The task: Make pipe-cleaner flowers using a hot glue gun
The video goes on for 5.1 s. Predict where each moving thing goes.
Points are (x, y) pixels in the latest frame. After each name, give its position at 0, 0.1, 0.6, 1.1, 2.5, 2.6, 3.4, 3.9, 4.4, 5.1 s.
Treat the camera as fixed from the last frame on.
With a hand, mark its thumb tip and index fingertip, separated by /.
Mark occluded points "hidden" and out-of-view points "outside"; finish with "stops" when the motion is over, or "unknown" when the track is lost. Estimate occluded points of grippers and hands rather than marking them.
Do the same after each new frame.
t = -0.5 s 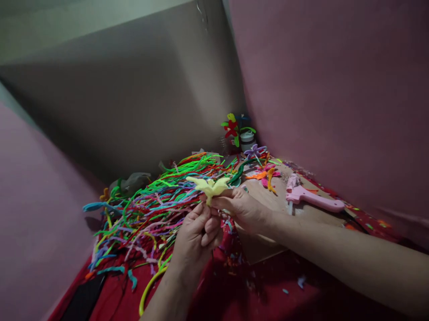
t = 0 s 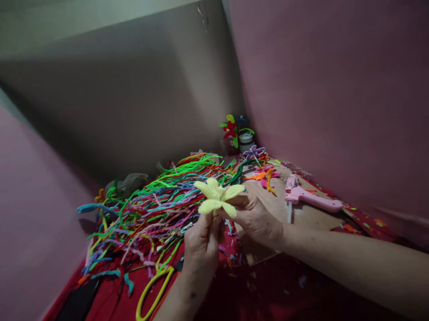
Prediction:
pale yellow pipe-cleaner flower: (219, 198) (219, 199) (220, 206) (222, 211) (222, 200) (222, 200) (215, 230) (218, 225) (219, 223) (224, 188)
left hand: (223, 217)/(226, 224) (221, 219)/(224, 218) (209, 247)/(207, 243) (232, 221)/(224, 220) (212, 206)/(213, 210) (212, 207)/(212, 206) (216, 204)/(217, 207) (212, 229)/(214, 220) (209, 204)/(207, 189) (231, 207)/(231, 206)
right hand: (218, 211)/(214, 213) (218, 212)/(215, 215) (223, 211)/(220, 218) (226, 213)/(215, 207) (223, 208)/(221, 214) (223, 210)/(221, 215) (220, 236)/(224, 248) (226, 234)/(210, 247) (224, 234)/(212, 241) (227, 193)/(223, 201)

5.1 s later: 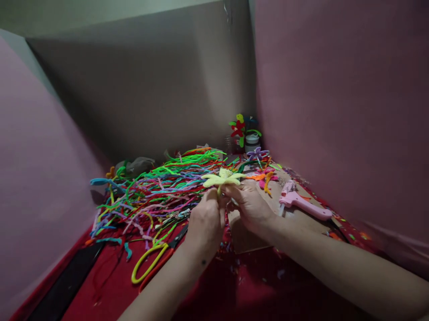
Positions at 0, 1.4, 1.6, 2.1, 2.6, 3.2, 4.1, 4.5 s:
pale yellow pipe-cleaner flower: (223, 180) (218, 184) (219, 183) (217, 189) (218, 185) (224, 177) (220, 183) (223, 182)
left hand: (226, 198)/(227, 198) (219, 196)/(220, 210) (218, 199)/(218, 204) (216, 198)/(214, 199) (208, 193)/(205, 202) (200, 193)/(197, 194) (224, 199)/(225, 204) (221, 200)/(221, 193)
right hand: (224, 185)/(220, 192) (217, 194)/(214, 194) (217, 193)/(214, 191) (214, 198)/(208, 192) (215, 195)/(211, 194) (223, 186)/(219, 183) (217, 194)/(215, 190) (219, 192)/(219, 187)

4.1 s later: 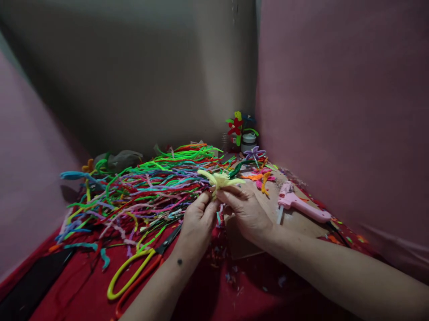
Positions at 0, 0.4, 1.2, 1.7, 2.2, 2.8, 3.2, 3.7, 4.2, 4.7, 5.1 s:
left hand: (224, 200)/(224, 205) (220, 201)/(219, 193) (221, 197)/(216, 194) (222, 198)/(222, 197) (222, 200)/(218, 195) (217, 200)/(222, 202) (221, 196)/(219, 202) (219, 198)/(220, 201) (220, 202)/(219, 203) (222, 204)/(223, 206) (202, 203)/(209, 201)

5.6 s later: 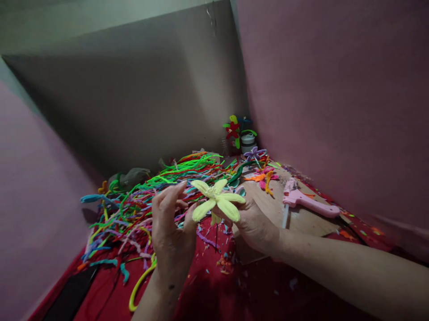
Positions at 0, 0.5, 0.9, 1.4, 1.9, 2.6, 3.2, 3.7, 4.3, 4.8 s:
pale yellow pipe-cleaner flower: (215, 198) (214, 202) (215, 198) (221, 190) (219, 191) (216, 193) (217, 196) (218, 196) (218, 191) (216, 192)
left hand: (198, 206)/(187, 185) (194, 212)/(198, 195) (199, 203)/(190, 191) (225, 210)/(215, 194) (216, 212)/(221, 211) (215, 208)/(218, 215) (218, 215)/(216, 227) (218, 210)/(220, 214) (219, 207)/(223, 214) (215, 208)/(219, 215)
right hand: (215, 211)/(213, 211) (214, 218)/(210, 208) (215, 211)/(213, 205) (219, 199)/(215, 199) (214, 205)/(210, 202) (215, 202)/(210, 211) (218, 206)/(228, 227) (217, 204)/(221, 219) (217, 200)/(211, 210) (214, 205)/(213, 208)

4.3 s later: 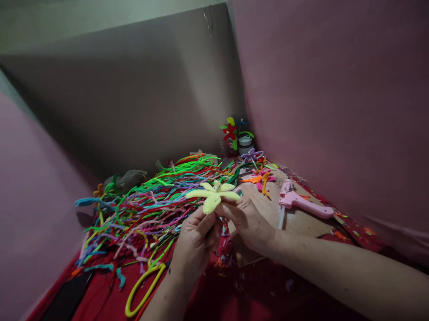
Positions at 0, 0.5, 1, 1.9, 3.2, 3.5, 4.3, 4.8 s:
left hand: (216, 210)/(220, 217) (212, 211)/(216, 218) (218, 217)/(217, 226) (212, 212)/(216, 226) (214, 209)/(213, 224) (212, 210)/(218, 221) stops
right hand: (214, 203)/(208, 213) (210, 208)/(210, 211) (209, 210)/(202, 208) (211, 209)/(210, 212) (211, 208)/(205, 208) (211, 210)/(206, 208) (211, 209)/(203, 202) (211, 208)/(205, 205)

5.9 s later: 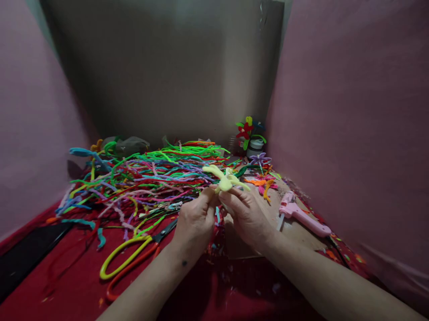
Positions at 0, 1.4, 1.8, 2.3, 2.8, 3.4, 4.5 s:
left hand: (217, 199)/(222, 201) (204, 186)/(209, 195) (222, 201)/(220, 193) (216, 199)/(219, 202) (220, 195)/(221, 203) (224, 196)/(222, 208) (224, 194)/(222, 204)
right hand: (220, 194)/(214, 189) (227, 189)/(224, 189) (224, 191)/(222, 188) (222, 193)/(220, 189) (221, 193)/(216, 190) (223, 192)/(218, 188) (223, 193)/(220, 185)

